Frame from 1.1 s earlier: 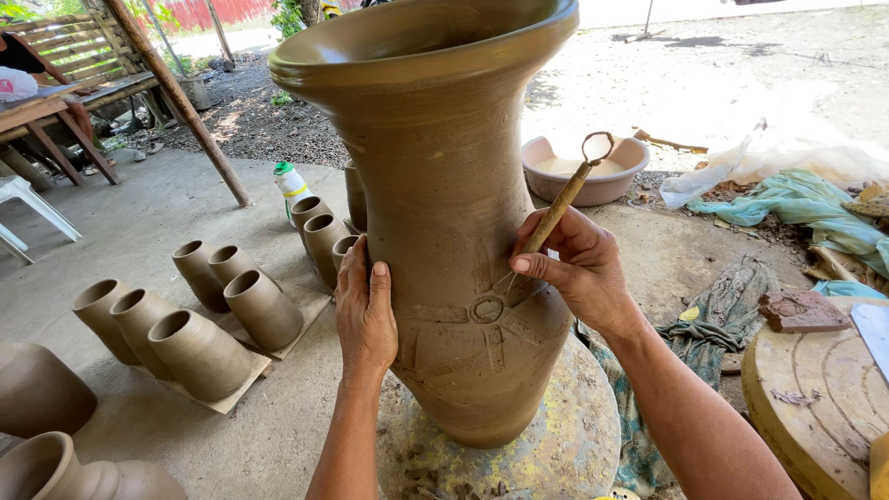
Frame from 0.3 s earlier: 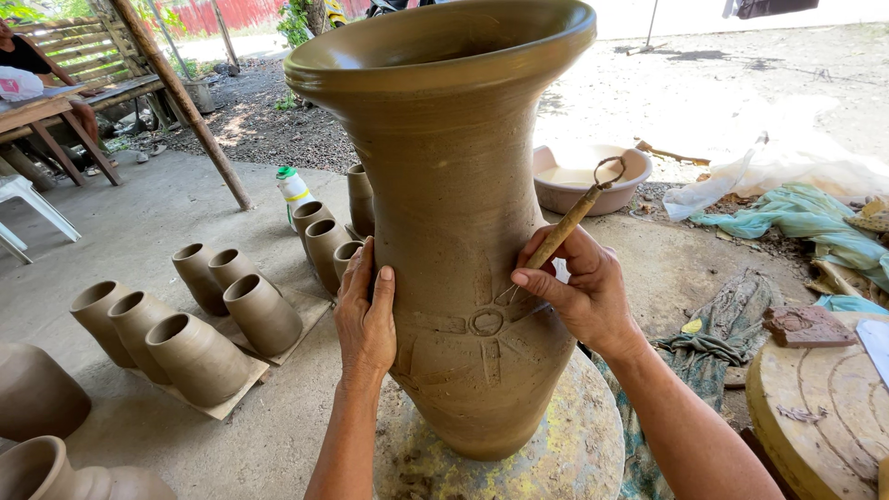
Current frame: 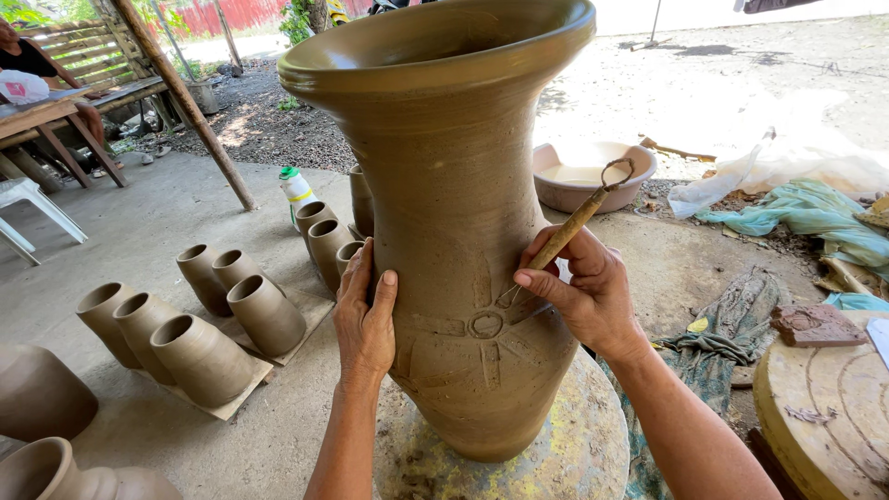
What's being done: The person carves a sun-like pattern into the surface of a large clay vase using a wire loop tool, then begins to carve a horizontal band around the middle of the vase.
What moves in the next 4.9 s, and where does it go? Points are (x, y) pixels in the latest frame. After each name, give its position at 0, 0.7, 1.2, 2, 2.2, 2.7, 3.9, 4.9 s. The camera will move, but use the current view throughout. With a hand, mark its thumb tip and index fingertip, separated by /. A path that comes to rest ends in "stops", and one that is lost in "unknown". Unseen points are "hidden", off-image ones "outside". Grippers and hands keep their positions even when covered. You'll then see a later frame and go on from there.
wooden-handled wire loop tool: (571, 228) (590, 226) (669, 187) (649, 488) (716, 455) (628, 482) (596, 414) (612, 408)
left hand: (392, 268)/(368, 241) (396, 273)/(369, 242) (396, 274)/(367, 243) (520, 463)/(503, 419) (524, 486)/(504, 483) (428, 360)/(364, 296) (484, 360)/(386, 312) (503, 377)/(395, 322)
right hand: (517, 277)/(531, 262) (539, 267)/(550, 242) (614, 199)/(627, 186) (563, 486)/(578, 457) (625, 468)/(622, 454) (575, 435)/(591, 406) (572, 377)/(586, 368) (580, 375)/(593, 366)

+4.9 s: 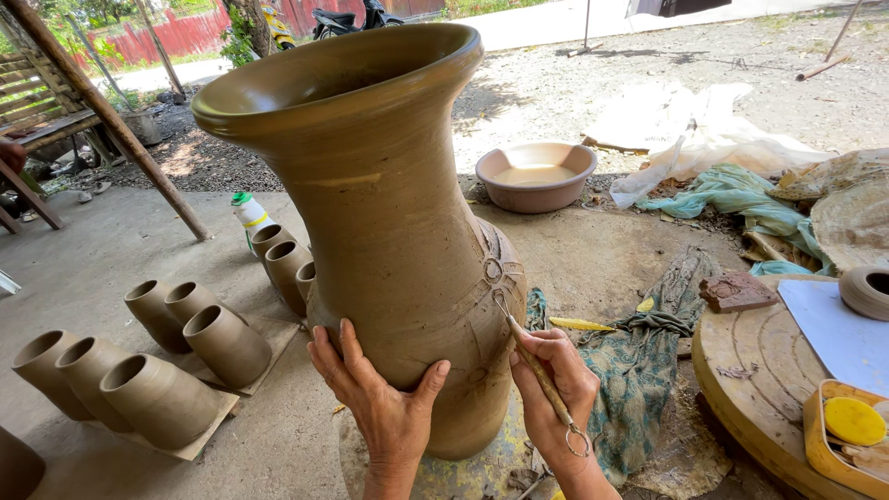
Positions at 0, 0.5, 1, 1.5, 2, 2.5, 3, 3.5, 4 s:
wooden-handled wire loop tool: (543, 376) (564, 441) outside (652, 275) (672, 262) (423, 263) (394, 263) (375, 271) (368, 277)
left hand: (449, 363)/(344, 323) (452, 362)/(345, 321) (478, 457)/(464, 439) (416, 351)/(324, 330) (395, 357)/(312, 320) (457, 347)/(344, 313) (423, 346)/(324, 305) (422, 337)/(319, 292) (417, 339)/(321, 288)
right hand: (515, 351)/(525, 342) (527, 402)/(529, 407) (569, 470)/(572, 482) (621, 255)/(607, 229) (622, 242)/(603, 231) (433, 300)/(450, 281) (400, 299)/(416, 283) (388, 308)/(397, 282) (379, 308)/(392, 283)

